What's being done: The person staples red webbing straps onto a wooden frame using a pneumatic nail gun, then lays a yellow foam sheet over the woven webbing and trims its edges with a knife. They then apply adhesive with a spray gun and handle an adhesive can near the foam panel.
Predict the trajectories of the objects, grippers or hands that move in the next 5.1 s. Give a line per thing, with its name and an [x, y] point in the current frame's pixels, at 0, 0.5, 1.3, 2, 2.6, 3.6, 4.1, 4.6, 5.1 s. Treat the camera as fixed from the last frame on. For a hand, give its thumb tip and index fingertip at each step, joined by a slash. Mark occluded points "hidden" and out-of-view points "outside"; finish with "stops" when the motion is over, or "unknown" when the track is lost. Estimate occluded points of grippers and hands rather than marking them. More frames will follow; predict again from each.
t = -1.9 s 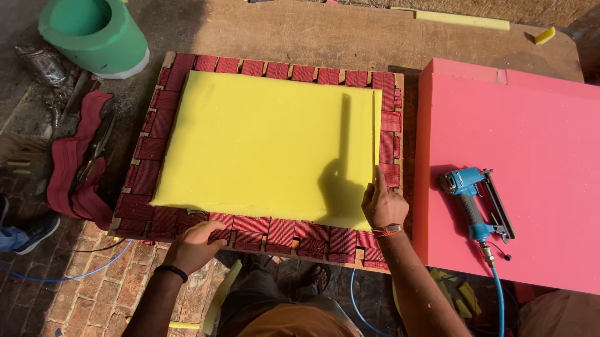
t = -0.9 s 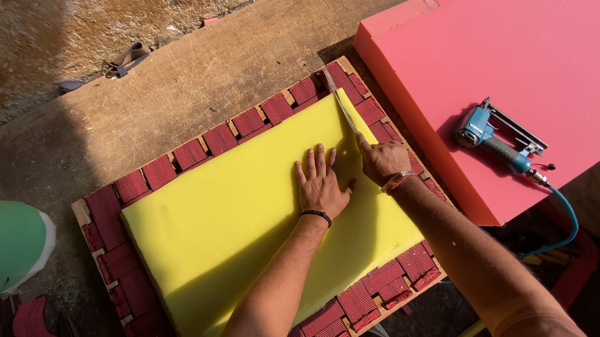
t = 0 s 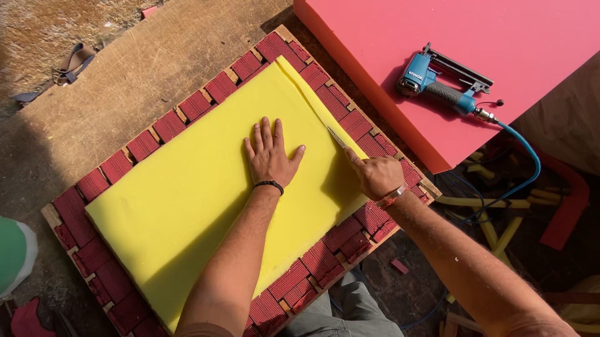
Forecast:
long flat knife blade: [337, 139] [366, 165] outside [118, 179] [132, 170] [203, 125] [251, 90] [330, 38] [477, 75]
short yellow foam strip: [320, 109] [320, 109] [473, 209] hidden hidden hidden hidden hidden hidden
long yellow foam strip: hidden hidden hidden hidden hidden [184, 132] [184, 132] [195, 120] [397, 100]
left hand: [301, 147]/[276, 120] [318, 143]/[306, 119] [484, 219]/[499, 190] [156, 190]/[108, 194] [163, 196]/[117, 201] [176, 170]/[130, 186] [212, 148]/[168, 156] [218, 106]/[211, 103] [384, 66]/[390, 68]
right hand: [363, 171]/[353, 151] [417, 219]/[403, 199] [534, 221]/[547, 211] [179, 152]/[153, 156] [173, 148]/[156, 149] [246, 95]/[222, 102] [282, 66]/[267, 74] [392, 35]/[369, 29] [450, 124]/[446, 125]

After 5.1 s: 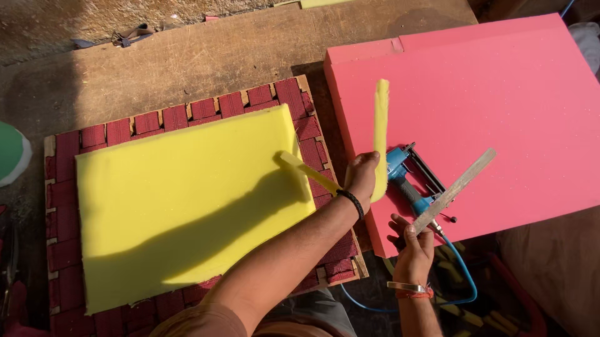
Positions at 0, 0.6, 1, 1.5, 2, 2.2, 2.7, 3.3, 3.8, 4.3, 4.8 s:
long flat knife blade: [452, 193] [471, 235] [484, 262] hidden hidden hidden hidden hidden hidden hidden hidden
long yellow foam strip: [378, 183] outside hidden hidden hidden hidden hidden hidden hidden hidden hidden
left hand: [377, 150]/[382, 154] [319, 267]/[324, 266] [268, 282]/[269, 283] outside outside outside outside outside outside outside outside
right hand: [414, 225]/[411, 223] outside [461, 308]/[461, 308] [351, 158]/[349, 159] [148, 320]/[151, 311] [125, 328]/[130, 320] [53, 326]/[62, 319] outside outside/[3, 212] outside outside

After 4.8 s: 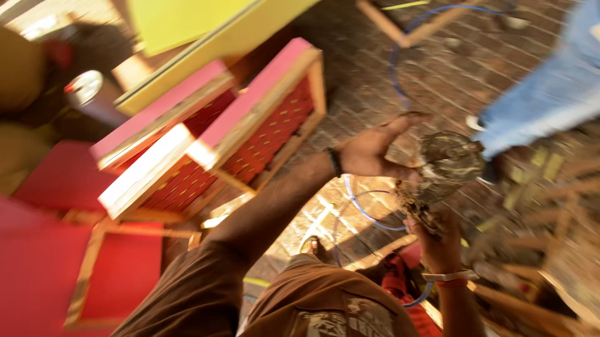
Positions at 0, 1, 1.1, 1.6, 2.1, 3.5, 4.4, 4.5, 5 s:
glue-crusted spray gun with metal cup: [436, 183] [260, 188] [259, 185] [241, 176] [165, 173] [150, 220] [148, 216] [152, 219] [180, 283]
round metal spray cup lid: [451, 155] [155, 160] [152, 155] [144, 155] [33, 154] [53, 239] [59, 230] [71, 234] [99, 317]
left hand: [418, 180]/[432, 115] [244, 212]/[269, 141] [245, 211]/[268, 141] [228, 202]/[236, 138] [163, 193]/[163, 125] [174, 234]/[136, 232] [169, 229]/[139, 239] [173, 230]/[144, 247] [186, 293]/[139, 335]
right hand: [414, 222]/[424, 217] [314, 217]/[310, 194] [314, 218]/[310, 195] [305, 202]/[296, 182] [246, 191]/[229, 177] [230, 212]/[206, 205] [220, 200]/[192, 206] [220, 201]/[194, 209] [234, 240]/[219, 265]

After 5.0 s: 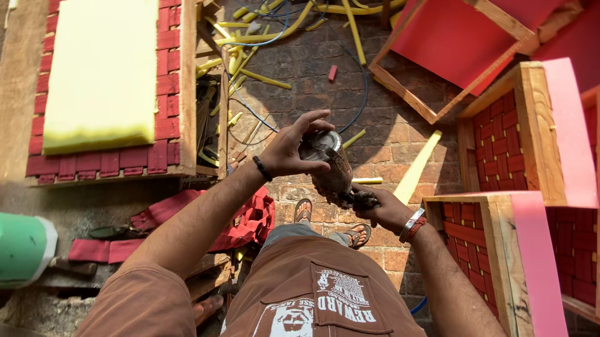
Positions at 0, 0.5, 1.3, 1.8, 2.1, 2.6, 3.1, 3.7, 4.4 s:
glue-crusted spray gun with metal cup: [335, 178] [275, 179] [214, 178] [220, 171] [211, 163] [216, 152] [213, 163] [224, 165] [256, 156]
round metal spray cup lid: [321, 147] [247, 154] [172, 152] [190, 146] [175, 141] [177, 152] [169, 166] [183, 167] [103, 173]
left hand: [328, 169]/[328, 112] [260, 171]/[234, 136] [193, 174]/[173, 124] [203, 151]/[182, 127] [190, 143]/[169, 123] [197, 163]/[165, 138] [185, 192]/[165, 137] [205, 191]/[175, 137] [78, 178]/[109, 157]
right hand: [358, 214]/[352, 182] [312, 207]/[304, 182] [253, 205]/[251, 178] [247, 198]/[253, 178] [243, 186]/[246, 161] [245, 176]/[248, 146] [251, 185]/[251, 160] [258, 183]/[260, 159] [279, 180]/[280, 154]

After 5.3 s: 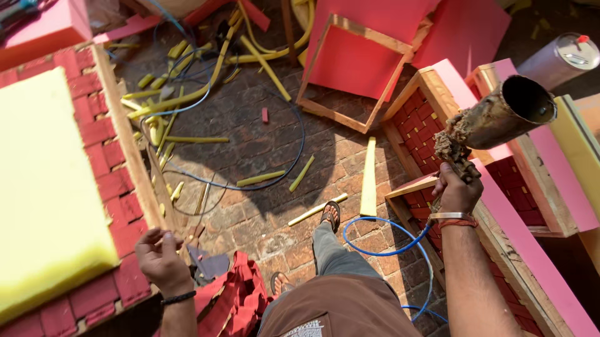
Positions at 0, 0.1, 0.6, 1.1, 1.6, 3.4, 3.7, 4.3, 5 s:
glue-crusted spray gun with metal cup: [483, 126] [523, 130] [561, 121] [515, 79] [467, 93] hidden hidden outside outside
left hand: [166, 233]/[157, 229] [210, 196]/[208, 191] [331, 114]/[331, 115] [343, 63]/[342, 68] [365, 48]/[352, 61] [396, 27]/[394, 32] [402, 6]/[394, 15] outside outside
right hand: [446, 163]/[446, 168] [478, 159]/[475, 166] [511, 140]/[511, 145] [474, 91]/[474, 94] [437, 97]/[437, 101] unknown

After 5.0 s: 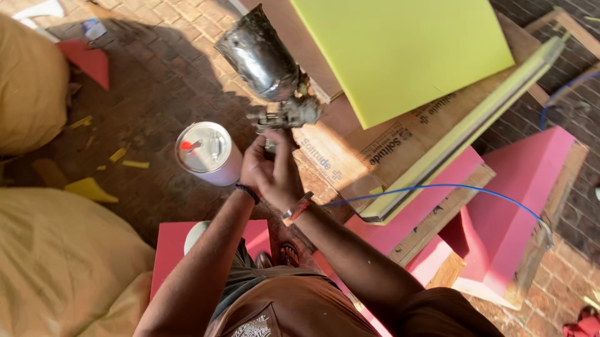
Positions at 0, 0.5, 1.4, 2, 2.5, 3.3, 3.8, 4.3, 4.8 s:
glue-crusted spray gun with metal cup: [272, 80] outside [245, 95] [254, 135] [271, 135] [352, 157] [282, 164] [289, 178] [301, 152]
large cylindrical adhesive can: [208, 154] [208, 154] [208, 154] [208, 154] [208, 154] [208, 154] [217, 164] [217, 170] [198, 135]
small red plastic cap: [186, 146] [186, 146] [186, 146] [196, 155] [196, 152] [333, 147] stops
left hand: [284, 154]/[280, 140] [229, 60]/[242, 86] [201, 164]/[203, 165] [197, 166]/[195, 161] [200, 160]/[196, 161] [322, 159]/[323, 152] [221, 181]/[225, 178] [228, 186]/[233, 183] [206, 152]/[200, 156]
right hand: [256, 167]/[267, 140] [261, 78]/[251, 70] [255, 114]/[260, 105] [259, 148]/[266, 142] [269, 150]/[274, 145] [335, 172]/[341, 167] [275, 180]/[279, 178] [278, 188]/[288, 182] [229, 149]/[234, 140]

